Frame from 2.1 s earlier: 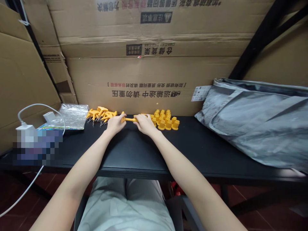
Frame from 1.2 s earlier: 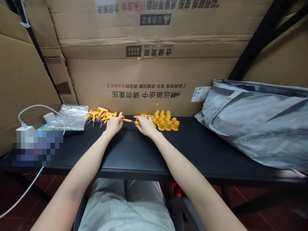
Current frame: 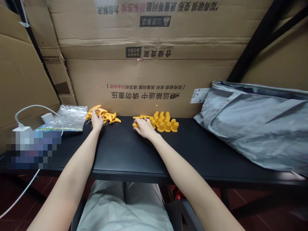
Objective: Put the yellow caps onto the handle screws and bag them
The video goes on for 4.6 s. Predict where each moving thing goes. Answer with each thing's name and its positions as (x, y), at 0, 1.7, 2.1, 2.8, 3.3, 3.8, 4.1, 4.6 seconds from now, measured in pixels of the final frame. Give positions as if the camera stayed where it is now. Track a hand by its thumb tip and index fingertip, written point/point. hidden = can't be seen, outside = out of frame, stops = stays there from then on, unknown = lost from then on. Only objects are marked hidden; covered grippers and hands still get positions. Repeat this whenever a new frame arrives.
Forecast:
yellow plastic cap: (136, 125) (155, 128) stops
yellow T-handle corkscrew: (138, 117) (138, 117) (138, 117) (133, 121) (125, 119) stops
yellow plastic cap: hidden (142, 124) (142, 124) (140, 125) (136, 121) stops
left hand: (100, 116)/(99, 109) (113, 119)/(115, 115) (112, 119)/(114, 116) (116, 119)/(119, 117) (124, 124)/(126, 117) (124, 124)/(126, 119) (123, 123)/(125, 119) (124, 122)/(125, 111)
right hand: (135, 127)/(134, 124) (152, 123)/(152, 118) (156, 124)/(154, 120) (139, 127)/(138, 124) (137, 123)/(132, 120) (134, 124)/(133, 122) stops

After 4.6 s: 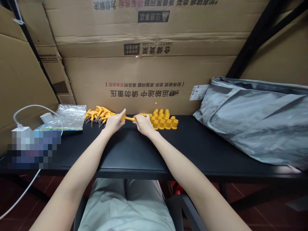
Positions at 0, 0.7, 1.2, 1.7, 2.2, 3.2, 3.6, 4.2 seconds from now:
left hand: (123, 120)/(124, 109) (120, 124)/(121, 114) (122, 122)/(123, 112) (119, 126)/(122, 120) (123, 125)/(122, 115) (122, 121)/(123, 113) (123, 124)/(123, 119) (127, 126)/(124, 127)

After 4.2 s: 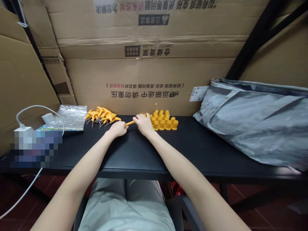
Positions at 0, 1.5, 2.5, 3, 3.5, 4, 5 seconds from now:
yellow T-handle corkscrew: (127, 124) (127, 117) (126, 117) (125, 120) stops
yellow plastic cap: (136, 121) (136, 121) (136, 120) (135, 122) (135, 123) (136, 121) (148, 121)
left hand: (127, 127)/(125, 128) (123, 120)/(125, 108) (123, 122)/(123, 110) (124, 122)/(123, 111) (123, 123)/(124, 112) (124, 123)/(123, 113) (123, 121)/(120, 114)
right hand: (136, 120)/(134, 121) (133, 123)/(133, 119) (135, 120)/(134, 120) (133, 123)/(131, 120) (134, 124)/(133, 124) (134, 122)/(132, 120) (145, 117)/(146, 114)

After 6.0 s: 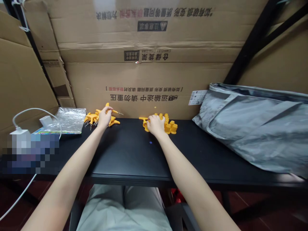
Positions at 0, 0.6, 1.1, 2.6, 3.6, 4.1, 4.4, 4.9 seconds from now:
yellow T-handle corkscrew: (110, 110) (98, 115) hidden hidden hidden hidden hidden hidden
yellow T-handle corkscrew: (143, 119) (143, 119) (134, 121) (121, 119) (124, 124) (124, 124) (123, 123) (122, 121)
yellow plastic cap: hidden hidden (139, 126) (133, 119) (135, 122) (135, 122) (137, 121) (146, 120)
left hand: (111, 111)/(113, 110) (105, 115)/(105, 112) unknown
right hand: (148, 121)/(148, 121) (142, 124)/(142, 122) (137, 127)/(138, 123) (133, 120)/(130, 116) (134, 124)/(132, 122) (135, 123)/(133, 121) (137, 122)/(136, 121) (147, 115)/(147, 114)

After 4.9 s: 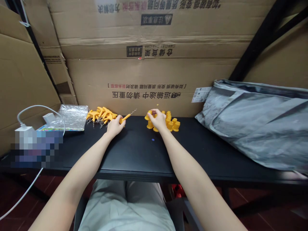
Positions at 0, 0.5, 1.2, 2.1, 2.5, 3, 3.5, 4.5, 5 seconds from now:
yellow T-handle corkscrew: (124, 118) (124, 118) (114, 112) (96, 114) (96, 114) (96, 114) (106, 104) (121, 124) (121, 124)
yellow plastic cap: (148, 117) (146, 122) (147, 123) (149, 121) (148, 121) (148, 121) (146, 122) (140, 123) (139, 122)
left hand: (125, 121)/(123, 120) (125, 120)/(123, 120) (115, 114)/(116, 112) (101, 114)/(103, 108) (99, 116)/(103, 112) (100, 117)/(102, 115) (109, 106)/(108, 106) (121, 127)/(121, 122) (121, 127)/(121, 122)
right hand: (149, 113)/(150, 112) (147, 119)/(147, 118) (148, 120)/(149, 120) (134, 129)/(132, 126) (141, 121)/(140, 120) (149, 121)/(147, 120) (146, 122)/(146, 120) (143, 124)/(140, 121) (142, 123)/(138, 121)

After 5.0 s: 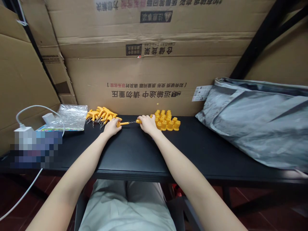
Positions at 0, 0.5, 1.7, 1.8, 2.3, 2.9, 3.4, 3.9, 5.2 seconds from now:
right hand: (142, 123)/(138, 120) (140, 122)/(136, 120) (135, 121)/(136, 119) (135, 119)/(136, 120) (135, 121)/(137, 120) (136, 117)/(138, 124) (134, 121)/(137, 121) (135, 117)/(136, 121) (135, 122)/(134, 119)

